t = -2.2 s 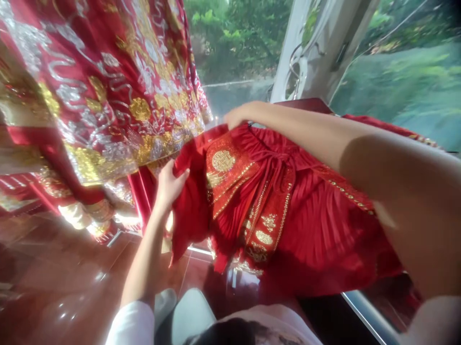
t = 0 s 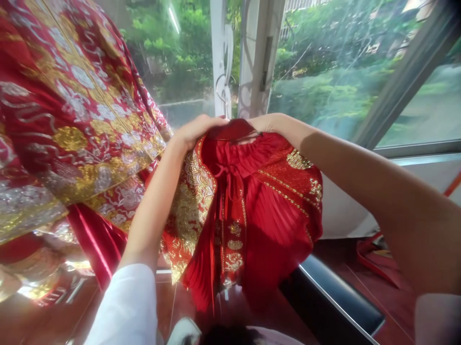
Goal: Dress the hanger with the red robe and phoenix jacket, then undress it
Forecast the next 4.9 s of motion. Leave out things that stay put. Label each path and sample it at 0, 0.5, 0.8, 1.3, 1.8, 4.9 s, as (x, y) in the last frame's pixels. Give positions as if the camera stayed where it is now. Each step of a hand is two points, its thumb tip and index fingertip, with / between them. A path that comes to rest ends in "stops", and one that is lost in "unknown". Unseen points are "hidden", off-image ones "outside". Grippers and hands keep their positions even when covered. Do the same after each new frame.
red jacket with gold phoenix embroidery: (189, 196) (189, 202) (191, 204) (194, 208) (196, 209) (255, 194)
left hand: (230, 124)/(231, 129) (234, 124)/(218, 105) (245, 111)/(241, 79) (252, 116)/(255, 116) (252, 110)/(252, 118) (191, 161)/(189, 150)

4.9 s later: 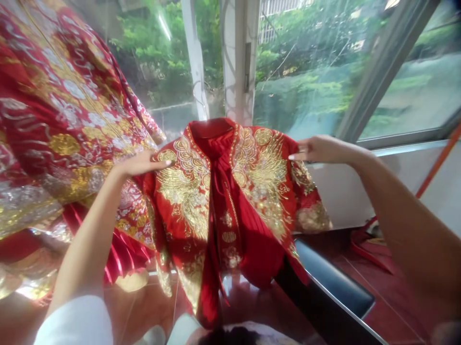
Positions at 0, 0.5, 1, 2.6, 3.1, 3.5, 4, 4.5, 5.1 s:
red jacket with gold phoenix embroidery: (234, 187) (226, 182) (224, 178) (226, 183) (229, 177) (233, 179) (235, 182) stops
left hand: (174, 160)/(174, 151) (182, 120)/(177, 136) (170, 159)/(160, 155) (189, 255)/(190, 260) (206, 263)/(202, 263) unknown
right hand: (286, 154)/(289, 153) (226, 114)/(233, 125) (250, 147)/(251, 142) unknown

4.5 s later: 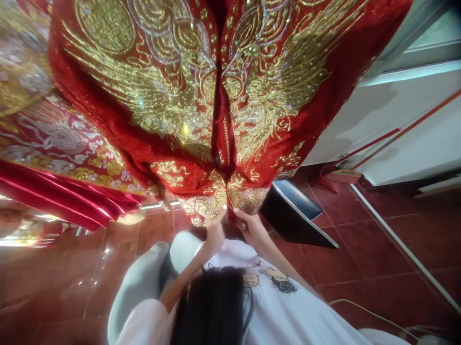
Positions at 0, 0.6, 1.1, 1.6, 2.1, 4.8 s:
right hand: (233, 210)/(245, 215) (231, 207)/(240, 212) (228, 206)/(236, 209) (223, 206)/(233, 208) (226, 208)/(229, 210) unknown

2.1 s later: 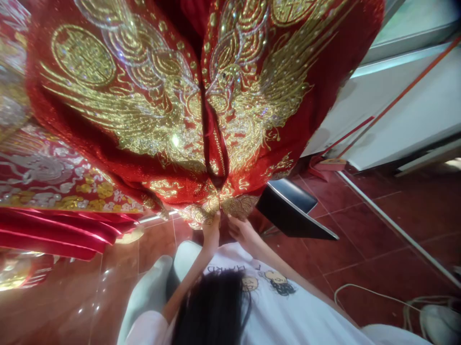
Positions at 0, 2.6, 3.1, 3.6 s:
red jacket with gold phoenix embroidery: (223, 125) hidden (211, 146) (207, 146)

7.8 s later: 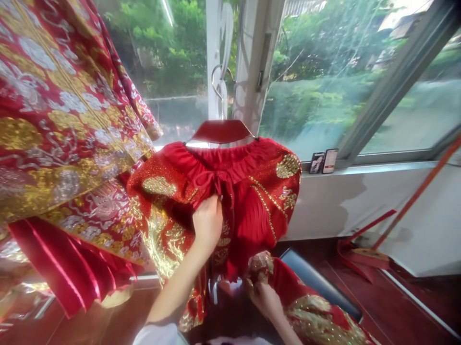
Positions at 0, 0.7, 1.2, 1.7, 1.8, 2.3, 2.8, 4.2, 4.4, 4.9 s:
red jacket with gold phoenix embroidery: (310, 311) (314, 313) (322, 321) (339, 341) stops
red pleated robe with drawstring: (227, 209) (231, 212) (234, 215) (234, 212) (232, 211) (226, 216) (231, 215) (232, 223) stops
left hand: (216, 203)/(217, 200) (209, 240)/(209, 255) (221, 209)/(215, 204) (233, 214)/(231, 227) (233, 216)/(231, 228) (232, 223)/(226, 236) (226, 218)/(226, 227) (220, 190)/(225, 185) stops
right hand: (256, 288)/(256, 295) (289, 327)/(283, 325) unknown

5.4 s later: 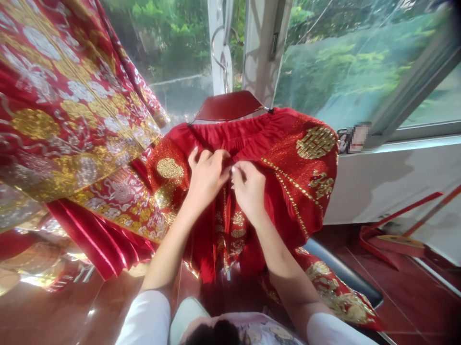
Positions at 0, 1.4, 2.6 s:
left hand: (226, 167)/(227, 159) (223, 175)/(217, 170) (212, 187)/(211, 208)
right hand: (234, 168)/(230, 170) (231, 210)/(237, 226) (250, 198)/(245, 196)

